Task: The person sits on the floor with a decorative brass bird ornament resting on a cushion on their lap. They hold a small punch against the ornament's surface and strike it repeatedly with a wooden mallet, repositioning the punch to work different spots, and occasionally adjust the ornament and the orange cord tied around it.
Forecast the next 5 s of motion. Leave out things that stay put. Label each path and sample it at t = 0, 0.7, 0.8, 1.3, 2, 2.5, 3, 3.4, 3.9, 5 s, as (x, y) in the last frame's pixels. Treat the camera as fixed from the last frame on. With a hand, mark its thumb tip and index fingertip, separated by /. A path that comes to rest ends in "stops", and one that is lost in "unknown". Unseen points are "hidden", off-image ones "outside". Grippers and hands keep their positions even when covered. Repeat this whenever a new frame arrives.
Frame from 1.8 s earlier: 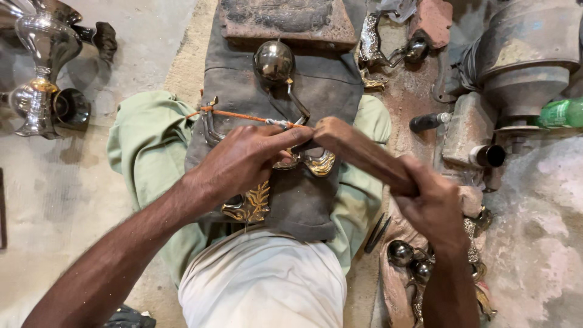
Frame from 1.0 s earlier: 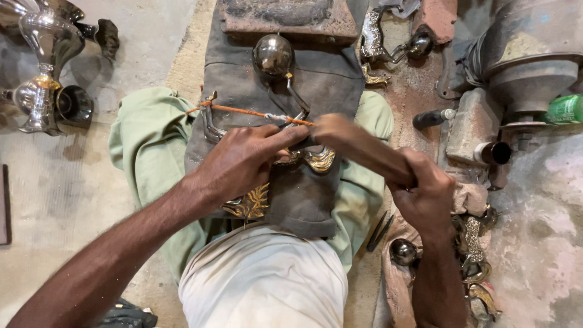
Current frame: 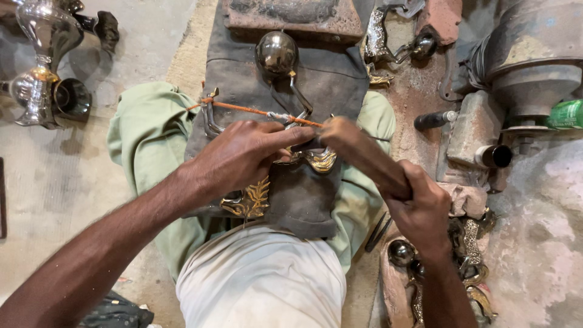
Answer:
long wooden mallet stick: (369, 160) (417, 157) (367, 162) (385, 155) (367, 148) (420, 145) (382, 154) (414, 150) (372, 159) (427, 126)
small dark metal punch: (306, 144) (309, 145) (308, 146) (308, 141) (303, 139) (307, 140) (308, 141) (309, 142) (307, 138) (298, 134)
left hand: (278, 158)/(313, 130) (285, 160)/(315, 136) (286, 159)/(318, 134) (283, 155)/(315, 131) (264, 155)/(308, 128) (277, 158)/(310, 127) (285, 159)/(313, 129) (283, 157)/(313, 131) (269, 152)/(315, 130) (267, 147)/(299, 118)
right hand: (378, 183)/(392, 169) (385, 180)/(404, 164) (377, 186)/(391, 166) (374, 177)/(393, 160) (386, 165)/(393, 154) (385, 169)/(398, 166) (375, 177)/(392, 171) (378, 176)/(393, 165) (372, 187)/(389, 170) (397, 164)/(409, 147)

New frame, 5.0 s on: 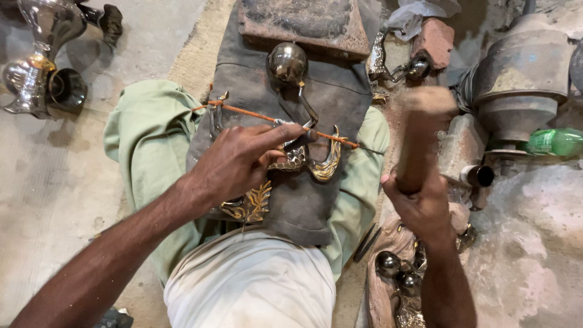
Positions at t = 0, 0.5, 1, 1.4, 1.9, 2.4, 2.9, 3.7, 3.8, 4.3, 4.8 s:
long wooden mallet stick: (419, 142) (362, 153) (409, 150) (399, 147) (421, 135) (383, 130) (369, 121) (389, 110) (366, 107) (363, 123) (395, 122)
small dark metal punch: (299, 141) (300, 144) (304, 145) (305, 146) (301, 137) (294, 125) (294, 128) (296, 124) (296, 124) (298, 125) (298, 129)
left hand: (267, 152)/(301, 126) (270, 156)/(304, 130) (259, 156)/(309, 132) (264, 155)/(310, 132) (275, 148)/(303, 121) (287, 144)/(298, 112) (278, 146)/(294, 110) (276, 142)/(294, 109) (275, 142)/(295, 107) (280, 142)/(298, 112) (285, 147)/(300, 114)
right hand: (389, 177)/(401, 161) (384, 178)/(391, 159) (378, 177)/(393, 158) (378, 176)/(394, 149) (387, 170)/(404, 145) (392, 160)/(410, 131) (403, 138)/(405, 117) (393, 142)/(404, 120) (399, 151)/(397, 117) (400, 150)/(399, 127) (386, 160)/(401, 134)

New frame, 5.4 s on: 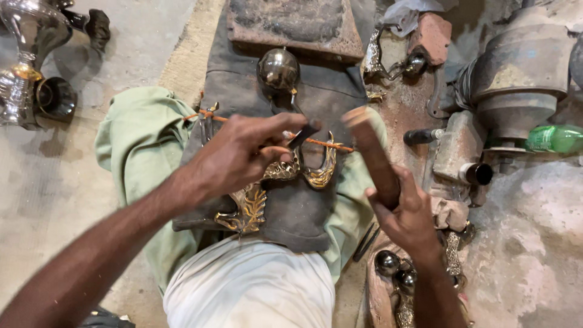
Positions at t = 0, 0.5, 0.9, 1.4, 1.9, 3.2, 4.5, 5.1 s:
long wooden mallet stick: (375, 160) (398, 181) (369, 194) (362, 198) (397, 216) (390, 213) (339, 215) (342, 215)
small dark metal punch: (302, 136) (310, 156) (315, 159) (313, 165) (317, 167) (320, 165) (312, 169) (312, 171)
left hand: (288, 140)/(310, 121) (285, 163)/(324, 145) (283, 163)/(328, 150) (289, 169)/(329, 155) (289, 170)/(328, 157) (289, 167)/(326, 160) (288, 177)/(309, 161) (288, 174)/(306, 162)
right hand: (369, 192)/(389, 168) (363, 211)/(384, 194) (359, 217)/(379, 192) (351, 227)/(371, 207) (357, 230)/(376, 218) (348, 248)/(369, 228) (315, 253)/(320, 240) (316, 254)/(322, 239)

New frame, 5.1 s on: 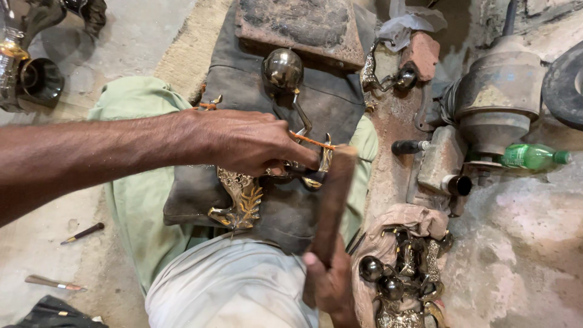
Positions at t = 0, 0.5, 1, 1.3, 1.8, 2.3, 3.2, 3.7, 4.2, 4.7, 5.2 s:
long wooden mallet stick: (330, 219) (363, 236) (335, 225) (367, 241) (377, 219) (383, 198) (362, 192) (369, 198) (369, 199) (360, 207) (349, 207)
small dark metal punch: (306, 172) (306, 175) (309, 174) (307, 175) (338, 113) (303, 149) hidden hidden (241, 165) stops
left hand: (283, 175)/(301, 164) (278, 167)/(293, 160) (278, 169)/(301, 165) (282, 172)/(300, 164) (317, 135)/(344, 103) (289, 166)/(310, 134) (264, 182)/(267, 165) (260, 186)/(262, 169) (259, 176)/(256, 161) (254, 172)/(250, 163) (253, 173)/(249, 163)
right hand: (302, 257)/(309, 242) (322, 264)/(326, 245) (306, 257)/(310, 245) (322, 265)/(319, 248) (340, 248)/(337, 230) (342, 223)/(362, 218) (379, 186)/(362, 167) (384, 190)/(371, 165) (378, 187)/(361, 166) (369, 194)/(361, 173) (362, 197)/(367, 164)

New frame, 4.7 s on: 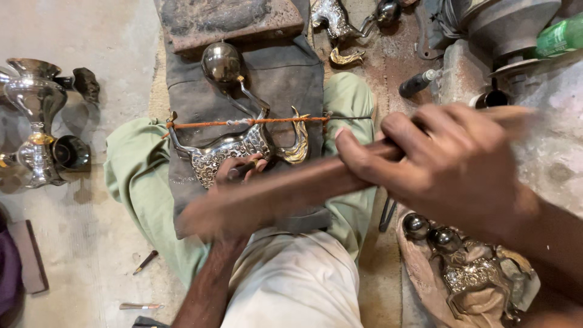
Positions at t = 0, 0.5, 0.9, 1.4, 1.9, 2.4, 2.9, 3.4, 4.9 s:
long wooden mallet stick: (355, 170) (339, 174) (337, 178) (344, 158) (348, 105) (340, 111) (284, 97) (339, 81) (354, 92)
small dark metal punch: (242, 169) (246, 169) (246, 173) (229, 165) (234, 165) (240, 165) (246, 166) hidden hidden
left hand: (260, 170)/(254, 163) (260, 171)/(255, 163) (257, 167)/(250, 156) (257, 175)/(229, 158) (257, 181)/(261, 172) (256, 174)/(247, 164) (267, 168)/(251, 161) (272, 171)/(255, 160) (272, 179)/(263, 161)
right hand: (363, 154)/(343, 135) (353, 159)/(341, 125) (354, 159)/(348, 133) (360, 155)/(346, 120) (339, 92)/(330, 80) (349, 94)/(336, 78) (330, 80)/(314, 45) (315, 86)/(315, 68) (342, 85)/(349, 67)

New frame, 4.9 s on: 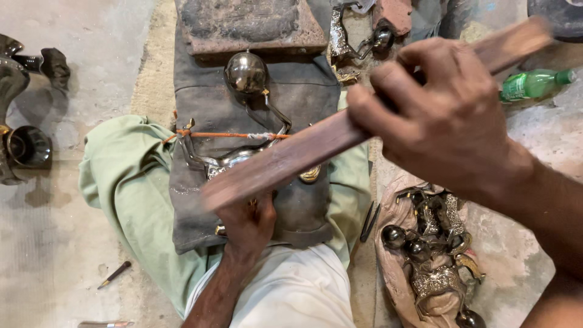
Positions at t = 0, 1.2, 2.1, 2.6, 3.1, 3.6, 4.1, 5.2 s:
long wooden mallet stick: (369, 116) (363, 123) (333, 129) (345, 113) (333, 139) (306, 159) (330, 147) (320, 165)
left hand: (266, 188)/(260, 170) (257, 190)/(251, 180) (260, 196)/(248, 185) (262, 193)/(252, 182) (262, 202)/(262, 191) (258, 200)/(253, 187) (260, 195)/(247, 186) (264, 197)/(237, 183)
right hand: (357, 108)/(368, 93) (336, 117)/(332, 101) (325, 122)/(315, 97) (332, 116)/(333, 92) (339, 129)/(335, 110) (341, 137)/(336, 111) (343, 135)/(346, 113) (331, 136)/(340, 124)

